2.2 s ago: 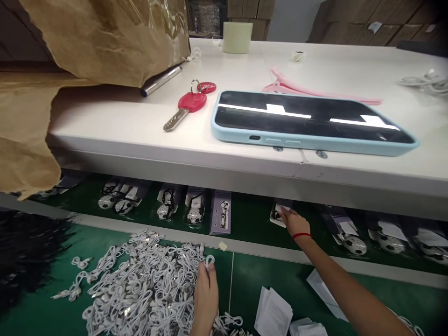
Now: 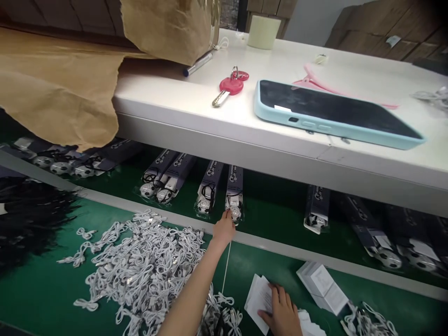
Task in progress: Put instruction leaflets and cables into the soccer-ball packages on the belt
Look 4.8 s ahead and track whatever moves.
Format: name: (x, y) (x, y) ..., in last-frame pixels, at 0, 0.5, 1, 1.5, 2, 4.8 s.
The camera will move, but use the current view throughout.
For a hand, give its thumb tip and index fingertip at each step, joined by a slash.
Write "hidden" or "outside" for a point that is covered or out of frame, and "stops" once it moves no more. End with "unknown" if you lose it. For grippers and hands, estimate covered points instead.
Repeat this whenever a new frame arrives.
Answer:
coiled white cable: (234, 210) (248, 213) (248, 213) (248, 213) hidden hidden
white instruction leaflet: (262, 301) (262, 306) (260, 302) (261, 310) (277, 216) (345, 217)
white instruction leaflet: hidden hidden hidden hidden (267, 300) (290, 281)
left hand: (233, 222)/(233, 211) (253, 278)/(253, 267) (245, 286)/(246, 293) (243, 293)/(246, 296) (230, 316)/(233, 323) (238, 317)/(240, 303)
right hand: (265, 308)/(268, 287) (272, 294)/(270, 292) (267, 290)/(266, 282) (266, 286)/(265, 289) (279, 220)/(276, 222) (283, 268)/(276, 262)

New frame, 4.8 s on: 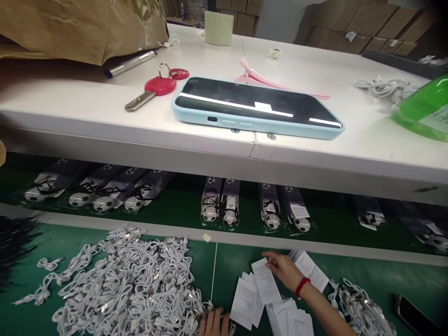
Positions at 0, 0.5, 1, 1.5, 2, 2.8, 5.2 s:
white instruction leaflet: (265, 280) (287, 215) (285, 207) (303, 205) stops
coiled white cable: hidden hidden hidden (249, 206) (264, 208) hidden hidden
white instruction leaflet: (244, 302) (244, 302) (244, 302) (239, 295) (271, 254) (277, 206) (277, 206)
white instruction leaflet: hidden hidden hidden hidden hidden (253, 300) (300, 209)
right hand: (268, 262)/(261, 258) (294, 224)/(291, 223) (297, 219)/(292, 213) (246, 289)/(239, 277) (277, 250)/(279, 251) (258, 251)/(258, 241) (309, 218)/(317, 225)

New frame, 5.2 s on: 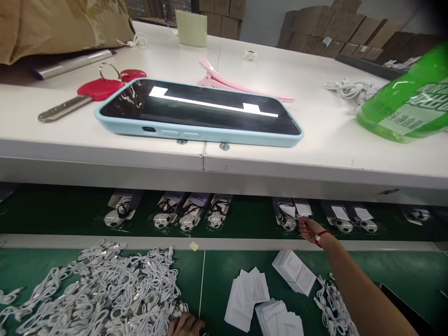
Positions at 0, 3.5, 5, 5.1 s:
right hand: (296, 218)/(304, 225) (332, 228)/(328, 232) (306, 213)/(303, 205) (293, 227)/(287, 220)

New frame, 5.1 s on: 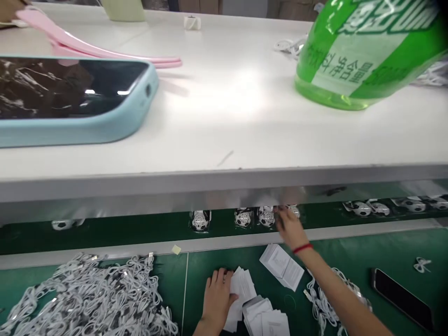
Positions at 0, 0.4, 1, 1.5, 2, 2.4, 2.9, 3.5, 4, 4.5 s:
white instruction leaflet: (240, 287) (237, 281) (288, 204) (293, 205) (300, 204) hidden hidden hidden hidden hidden
coiled white cable: hidden hidden (164, 314) (179, 302) (231, 237) (274, 214) hidden hidden (282, 215) hidden
left hand: (233, 293)/(233, 274) (228, 278)/(231, 277) (166, 323)/(170, 303) (174, 300)/(177, 302) (226, 237)/(225, 242) (268, 214)/(264, 220) (296, 205)/(293, 206) (293, 210)/(296, 215) (287, 207)/(283, 208) (293, 200)/(287, 197)
right hand: (279, 221)/(274, 213) (248, 277)/(241, 276) (293, 211)/(290, 205) (295, 218)/(290, 213) (303, 205)/(299, 201) (310, 203)/(312, 207) (311, 209)/(313, 211) (307, 210)/(303, 212) (309, 205)/(308, 208) (290, 236)/(281, 230)

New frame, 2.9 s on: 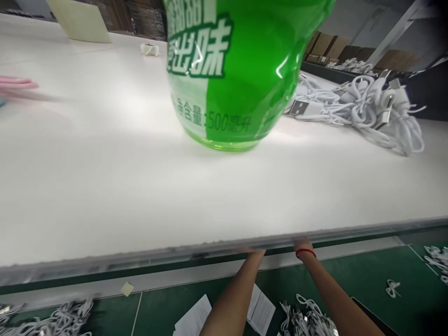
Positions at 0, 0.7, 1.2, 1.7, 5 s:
left hand: (270, 230)/(268, 231) (266, 236)/(269, 242) (260, 233)/(257, 233) (265, 225)/(260, 221) outside
right hand: (288, 232)/(289, 235) (282, 234)/(279, 236) (284, 229)/(284, 231) (260, 269)/(252, 262) (259, 286)/(256, 271)

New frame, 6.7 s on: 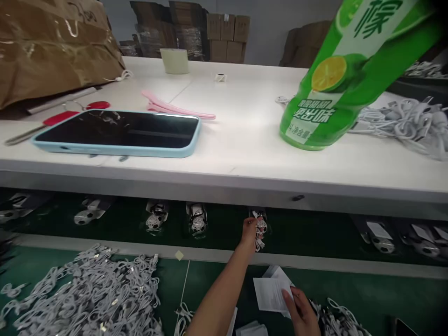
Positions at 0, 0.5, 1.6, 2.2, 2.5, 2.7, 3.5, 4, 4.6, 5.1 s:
bunch of coiled white cables: (259, 233) (258, 245) (199, 303) (208, 306) (220, 272) (237, 230) (220, 259) (206, 282) (192, 314) (236, 231)
white instruction leaflet: (272, 294) (292, 216) (277, 226) stops
white instruction leaflet: (222, 328) (222, 328) (222, 328) (220, 331) (238, 286) (245, 280) (265, 219) (251, 222) stops
white instruction leaflet: hidden hidden hidden hidden (221, 324) (221, 324) (221, 324) (221, 324) (219, 333) (234, 298)
left hand: (258, 220)/(254, 221) (259, 229)/(259, 228) (197, 284)/(200, 274) (209, 278)/(213, 274) (218, 250)/(225, 254) (238, 229)/(239, 227) unknown
right hand: (284, 287)/(283, 292) (298, 247)/(294, 242) (230, 306)/(230, 283) (235, 320)/(228, 309) (248, 284)/(250, 285) (254, 280)/(257, 278) (275, 232)/(271, 230) (240, 273)/(236, 265) outside/(231, 313) (252, 289)/(247, 288)

